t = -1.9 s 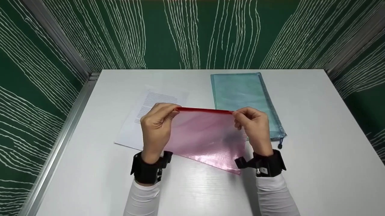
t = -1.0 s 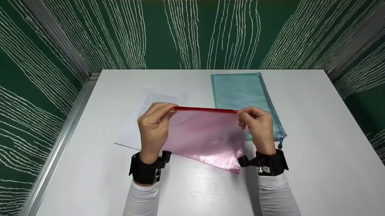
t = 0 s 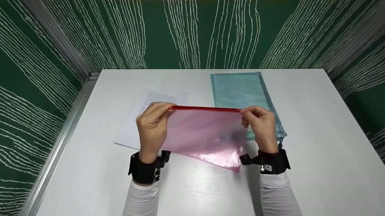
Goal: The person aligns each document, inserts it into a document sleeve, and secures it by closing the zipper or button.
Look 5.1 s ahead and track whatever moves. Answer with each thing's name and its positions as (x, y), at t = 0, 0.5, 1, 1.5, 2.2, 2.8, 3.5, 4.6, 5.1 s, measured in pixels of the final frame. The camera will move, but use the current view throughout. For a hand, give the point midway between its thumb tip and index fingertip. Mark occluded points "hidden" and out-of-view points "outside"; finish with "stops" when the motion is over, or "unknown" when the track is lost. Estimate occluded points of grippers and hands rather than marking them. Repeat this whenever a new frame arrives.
left hand: (183, 106) (178, 105) (178, 105) (176, 104) (175, 104) (174, 104) (174, 104) (171, 103) (171, 103)
right hand: (249, 111) (252, 110) (252, 110) (253, 110) (256, 110) (260, 109) (260, 109) (263, 110) (265, 109)

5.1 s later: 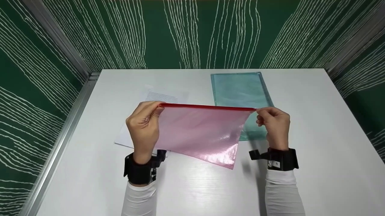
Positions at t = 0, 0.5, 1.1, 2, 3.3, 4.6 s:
pink zippered document sleeve: (197, 132) (196, 132) (196, 131) (199, 142) (211, 137) (213, 132)
left hand: (171, 103) (170, 102) (168, 101) (200, 127) (186, 118) (191, 126)
right hand: (266, 109) (268, 109) (243, 112) (230, 114) (252, 118) (251, 117)

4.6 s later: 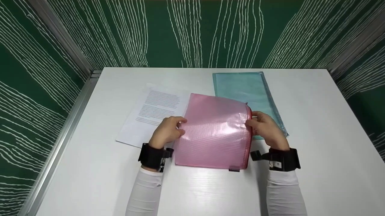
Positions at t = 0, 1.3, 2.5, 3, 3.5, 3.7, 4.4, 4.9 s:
pink zippered document sleeve: (214, 131) (198, 123) (189, 120) stops
white printed paper document: (154, 115) (143, 112) (136, 112) stops
left hand: (193, 125) (181, 130) (174, 124) (160, 126) (137, 114) (130, 113) (124, 113) (124, 117)
right hand: (253, 117) (234, 112) (223, 122) (218, 122) (203, 118) (196, 117) (180, 120) (179, 120)

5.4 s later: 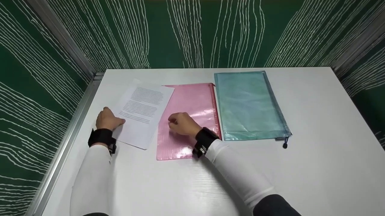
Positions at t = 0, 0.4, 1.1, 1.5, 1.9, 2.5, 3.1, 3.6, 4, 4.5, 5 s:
white printed paper document: (138, 112) (140, 110) (140, 95) (165, 94) (196, 90) (223, 96) (225, 101) (234, 101) (256, 95) (272, 88) (270, 90)
left hand: (124, 115) (120, 107) (121, 99) (137, 105) (165, 110) (191, 110) (197, 112) (205, 112) (213, 124) (228, 136) (217, 137)
right hand: (176, 122) (170, 122) (173, 112) (191, 101) (225, 98) (255, 107) (258, 108) (267, 107) (286, 104) (296, 102) (295, 103)

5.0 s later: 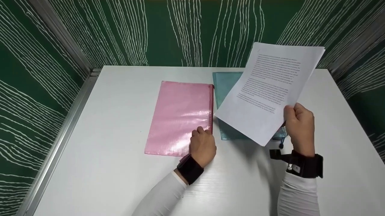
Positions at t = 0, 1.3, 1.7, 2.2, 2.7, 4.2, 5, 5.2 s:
pink zippered document sleeve: (182, 118) (172, 108) (173, 102) (172, 104) (174, 103) (174, 105) (180, 104) (180, 101)
white printed paper document: (268, 91) (253, 105) (247, 110) (241, 117) (243, 114) (231, 111) stops
left hand: (215, 136) (186, 123) (187, 120) (187, 121) (192, 125) (202, 131) (198, 140) (199, 142)
right hand: (292, 104) (291, 106) (282, 110) (273, 112) (278, 109) (267, 108) stops

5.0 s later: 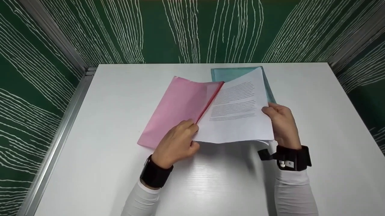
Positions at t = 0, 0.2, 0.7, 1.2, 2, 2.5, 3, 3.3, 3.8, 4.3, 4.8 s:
white printed paper document: (232, 108) (231, 109) (229, 109) (226, 110) (222, 108) (221, 108) (222, 108) (221, 108) (219, 109) (217, 111) (216, 111)
left hand: (198, 139) (199, 142) (200, 137) (196, 136) (199, 128) (199, 139) (198, 131) (197, 131) (197, 131) (204, 133) (197, 128)
right hand: (269, 104) (268, 104) (266, 104) (261, 104) (256, 104) (257, 104) (259, 103) (258, 103) (256, 104) (251, 106) (251, 106)

